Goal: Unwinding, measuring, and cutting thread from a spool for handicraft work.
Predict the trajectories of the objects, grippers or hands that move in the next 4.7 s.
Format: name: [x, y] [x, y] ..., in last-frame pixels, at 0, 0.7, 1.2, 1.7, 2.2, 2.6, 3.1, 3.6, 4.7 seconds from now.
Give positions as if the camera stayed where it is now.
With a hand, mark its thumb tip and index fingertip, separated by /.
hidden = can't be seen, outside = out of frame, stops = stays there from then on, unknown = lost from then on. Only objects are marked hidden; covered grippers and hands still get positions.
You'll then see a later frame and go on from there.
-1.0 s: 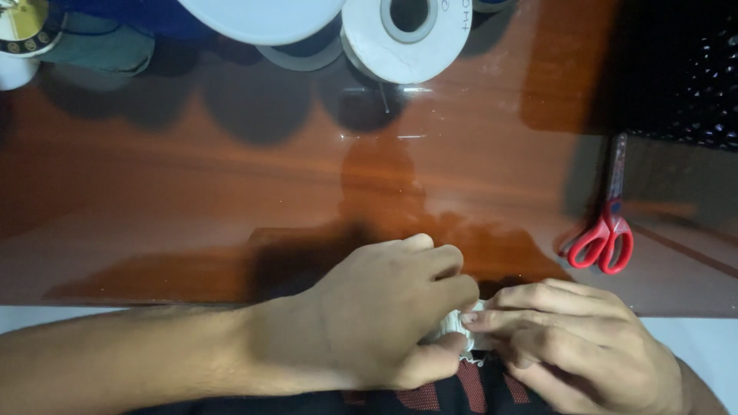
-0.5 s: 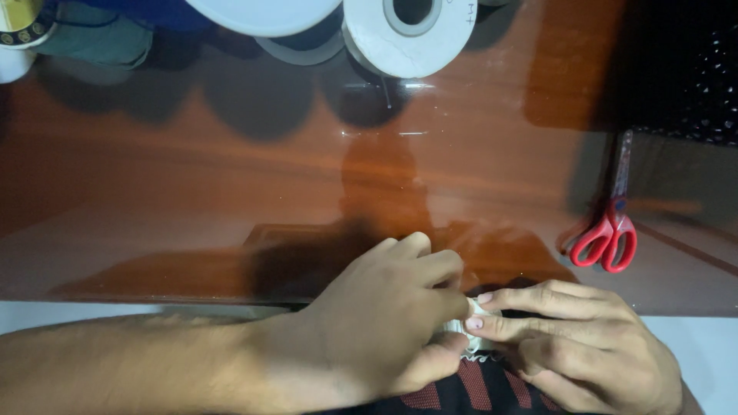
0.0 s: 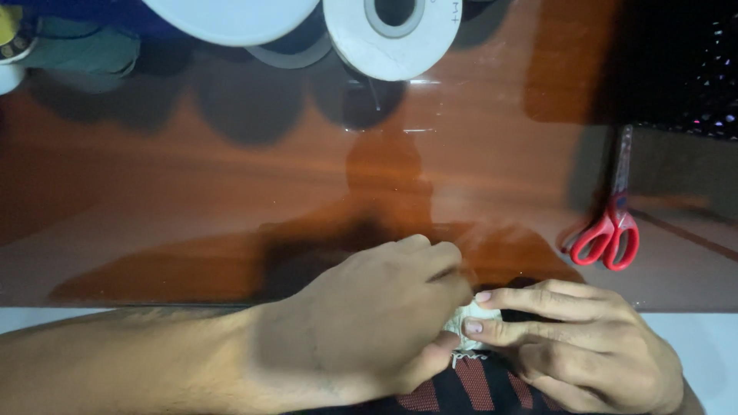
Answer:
cream-white thread spool: [459, 323] [455, 323] [473, 337] [473, 366] [12, 229] hidden outside outside hidden
left hand: [456, 346]/[448, 323] [441, 292]/[430, 276] [464, 398]/[494, 324] [435, 403]/[475, 335] [98, 302]/outside unknown
right hand: [512, 371]/[529, 366] [486, 366]/[494, 310] [498, 357]/[551, 331] [510, 386]/outside [529, 332]/[552, 315] [548, 339]/[507, 293] [506, 331]/[495, 299] [515, 330]/[491, 304] [514, 332]/[491, 305]

